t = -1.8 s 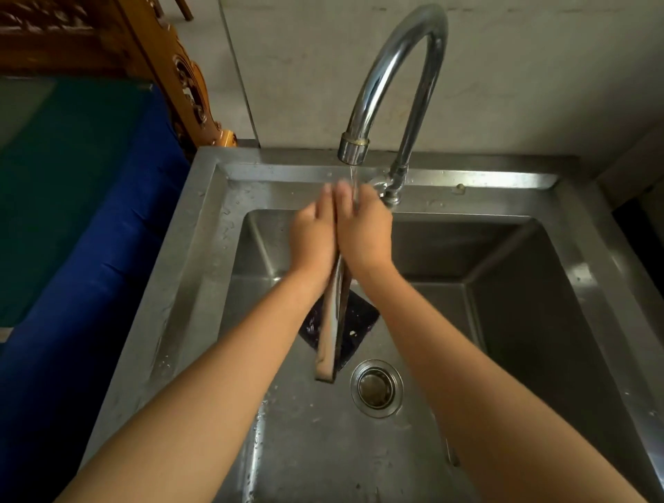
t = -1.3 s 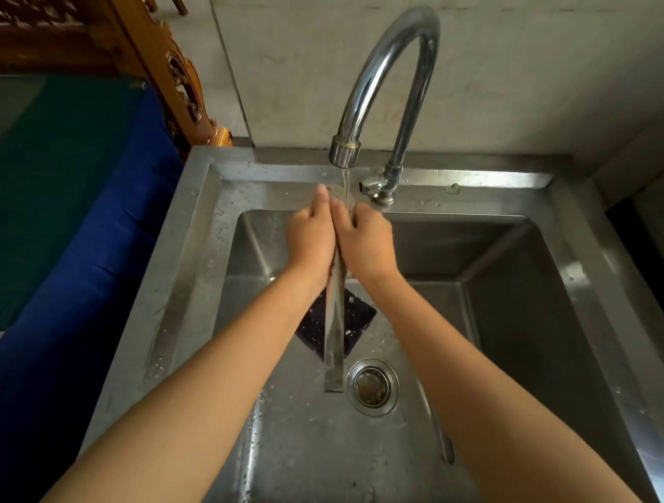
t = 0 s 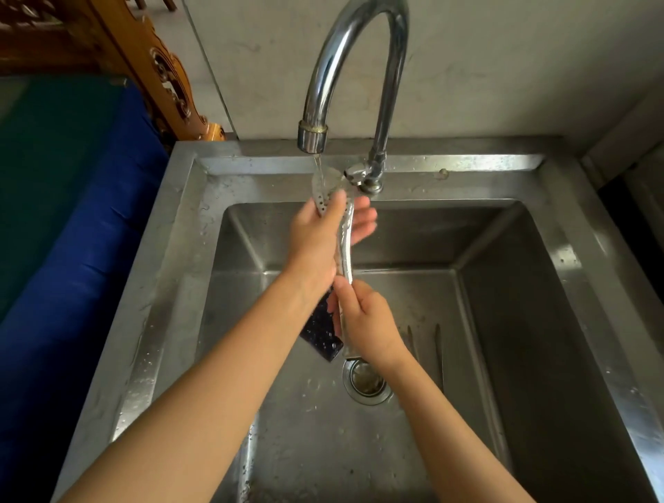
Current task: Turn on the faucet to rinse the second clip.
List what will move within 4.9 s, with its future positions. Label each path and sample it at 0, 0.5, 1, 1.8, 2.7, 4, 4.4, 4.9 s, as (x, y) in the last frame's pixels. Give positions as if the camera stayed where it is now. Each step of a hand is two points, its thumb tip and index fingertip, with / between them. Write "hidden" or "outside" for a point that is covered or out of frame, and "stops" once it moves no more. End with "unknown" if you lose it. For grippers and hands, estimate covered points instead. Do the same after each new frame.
steel tongs with perforated tips: (343, 254) (344, 250) (337, 252) (336, 269) (330, 282) (329, 296) (339, 286) (328, 235)
left hand: (342, 195)/(353, 197) (335, 186)/(342, 189) (307, 181)/(326, 210) (308, 189)/(327, 210) (325, 162)/(337, 197) (326, 176)/(341, 214) (324, 213)/(343, 238) (307, 174)/(322, 180)
right hand: (336, 276)/(333, 310) (345, 267)/(350, 311) (344, 272)/(353, 261) (341, 279)/(352, 281) (333, 191)/(332, 224) (342, 162)/(330, 188) (334, 160)/(323, 190) (333, 250)/(341, 246)

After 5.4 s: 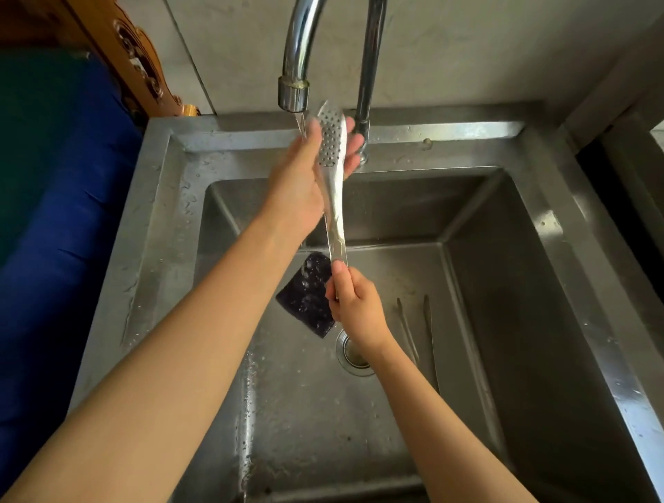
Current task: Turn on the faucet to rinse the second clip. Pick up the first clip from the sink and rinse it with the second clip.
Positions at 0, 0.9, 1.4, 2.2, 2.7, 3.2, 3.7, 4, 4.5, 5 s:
steel tongs with perforated tips: (334, 207) (322, 229) (307, 205) (301, 147) (330, 187) (323, 231) (275, 250) (296, 250) (288, 254) (315, 239)
steel tongs with perforated tips: (421, 342) (421, 342) (421, 342) (421, 342) (421, 342) (437, 326) (442, 279) (370, 295) (307, 266) (327, 235)
left hand: (319, 127)/(344, 121) (275, 217)/(279, 216) (302, 234)/(331, 252) (332, 165)/(334, 176) (341, 185)/(349, 216) (334, 234)/(346, 258) (296, 257)/(312, 259) (313, 274)/(323, 263) (309, 290)/(322, 283) (301, 211)/(297, 204)
right hand: (334, 262)/(332, 295) (336, 227)/(345, 234) (319, 125)/(286, 150) (362, 190)/(354, 211) (423, 339)/(434, 334) (417, 340)/(418, 336) (393, 308)/(383, 276) (351, 290)/(336, 288) (307, 248)/(308, 182) (284, 180)/(287, 183)

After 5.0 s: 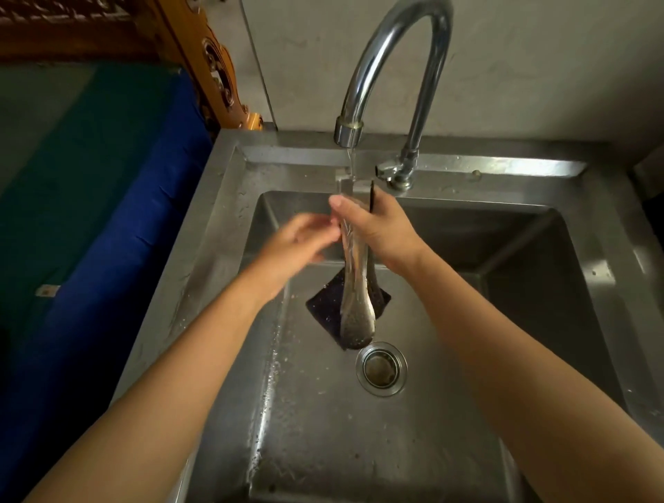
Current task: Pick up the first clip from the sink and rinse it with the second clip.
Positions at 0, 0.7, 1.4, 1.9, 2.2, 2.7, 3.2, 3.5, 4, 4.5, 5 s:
steel tongs with perforated tips: (351, 259) (358, 246) (348, 190) (335, 203) (336, 192) (317, 161) (314, 165) (319, 169) (319, 166) (323, 149) (327, 139)
steel tongs with perforated tips: (362, 264) (371, 244) (361, 190) (347, 210) (349, 183) (333, 158) (330, 159) (331, 157) (329, 156) (335, 140) (342, 137)
left hand: (342, 232)/(339, 224) (381, 180)/(362, 178) (357, 143)/(353, 130) (338, 144)/(328, 99) (340, 121)/(308, 84) (336, 189)/(354, 166) (324, 184)/(350, 172) (329, 183)/(358, 175) (335, 167)/(360, 155) (358, 164)/(377, 153) (362, 148)/(376, 154)
right hand: (331, 202)/(332, 205) (338, 214)/(347, 194) (348, 203)/(358, 218) (334, 199)/(335, 219) (349, 208)/(357, 236) (341, 183)/(341, 155) (316, 207)/(323, 174) (324, 202)/(330, 171) (345, 177)/(334, 151) (369, 177)/(366, 200) (370, 187)/(377, 225)

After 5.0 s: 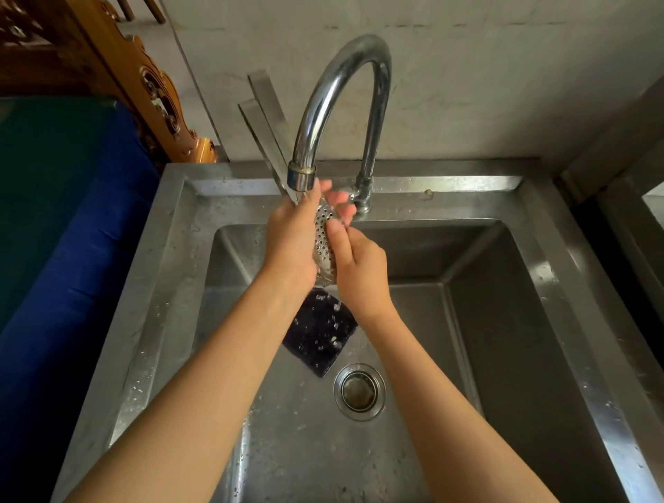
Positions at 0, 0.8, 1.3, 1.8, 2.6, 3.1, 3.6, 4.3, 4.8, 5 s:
steel tongs with perforated tips: (280, 176) (296, 260) (314, 302) (314, 318) (264, 273) (286, 259) (322, 271) (318, 320) (325, 339) (323, 327)
steel tongs with perforated tips: (295, 178) (303, 265) (324, 296) (327, 328) (310, 305) (325, 290) (339, 267) (337, 322) (345, 345) (342, 332)
left hand: (317, 183)/(331, 188) (279, 204)/(314, 269) (341, 356)/(349, 335) (290, 216)/(314, 207) (285, 203)/(309, 198) (317, 203)/(327, 189) (296, 186)/(322, 189) (324, 310)/(351, 321) (330, 329)/(358, 336) (328, 318)/(353, 325)
right hand: (329, 221)/(339, 260) (332, 234)/(298, 269) (308, 240)/(306, 242) (294, 243)/(297, 283) (297, 215)/(291, 193) (311, 195)/(305, 200) (328, 292)/(332, 294) (331, 331)/(322, 366) (343, 347)/(330, 372) (338, 334)/(328, 356)

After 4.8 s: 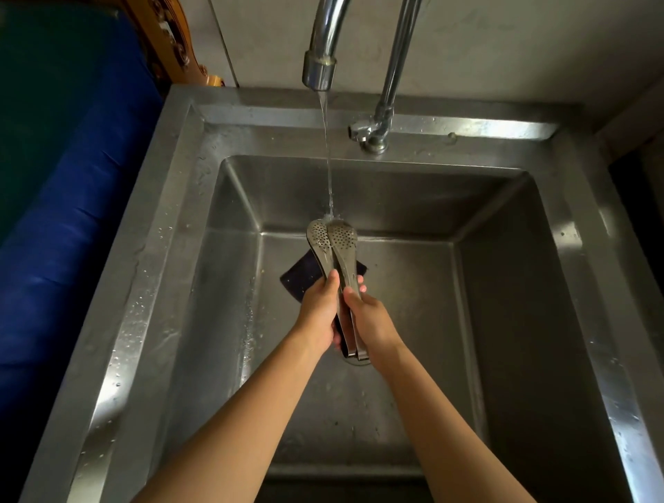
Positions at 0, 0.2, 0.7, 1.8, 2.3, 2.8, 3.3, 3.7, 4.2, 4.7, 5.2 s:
steel tongs with perforated tips: (329, 278) (328, 267) (323, 247) (330, 223) (329, 217) (338, 201) (305, 158) (262, 101) (289, 139) (309, 149) (320, 177)
steel tongs with perforated tips: (349, 285) (347, 273) (339, 246) (342, 226) (343, 222) (349, 201) (317, 158) (277, 94) (302, 134) (303, 157) (328, 180)
left hand: (335, 270)/(363, 278) (333, 259)/(358, 268) (334, 228)/(347, 255) (345, 199)/(351, 221) (352, 198)/(352, 195) (361, 186)/(369, 179) (335, 148)/(337, 138) (302, 100)/(298, 98) (321, 121)/(325, 126) (309, 117)/(317, 129) (329, 150)/(333, 159)
right hand: (346, 288)/(331, 310) (343, 274)/(331, 295) (329, 243)/(323, 271) (343, 245)/(353, 250) (332, 263)/(345, 270) (337, 264)/(342, 264) (336, 211)/(324, 213) (341, 148)/(317, 157) (356, 172)/(333, 194) (325, 195)/(331, 215) (339, 225)/(353, 210)

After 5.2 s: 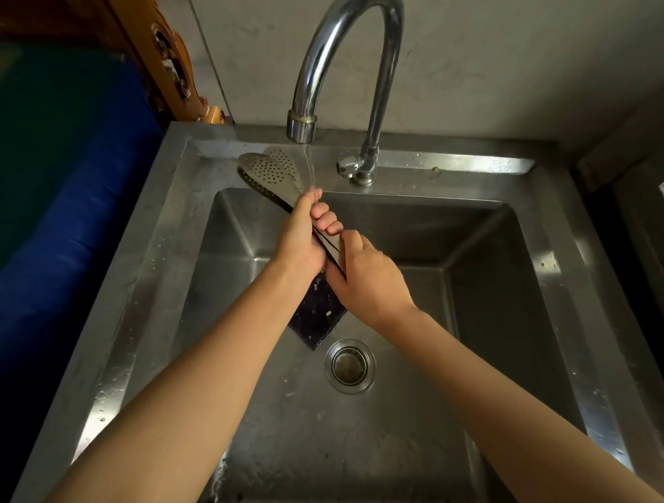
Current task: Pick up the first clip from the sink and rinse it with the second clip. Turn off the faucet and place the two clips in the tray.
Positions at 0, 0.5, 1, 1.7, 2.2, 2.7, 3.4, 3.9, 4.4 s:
steel tongs with perforated tips: (308, 213) (317, 203) (315, 248) (313, 355) (328, 372) (261, 341) outside outside outside
steel tongs with perforated tips: (315, 215) (325, 203) (324, 245) (325, 349) (337, 369) (271, 329) outside outside outside
left hand: (317, 187)/(321, 196) (318, 151)/(327, 189) (328, 208)/(320, 244) (339, 349)/(334, 354) (336, 381)/(350, 385) (280, 353)/(294, 341) outside outside outside
right hand: (326, 258)/(341, 243) (358, 162)/(341, 192) (341, 185)/(336, 200) (328, 368)/(323, 384) (340, 379)/(340, 385) (281, 343)/(286, 358) outside outside outside

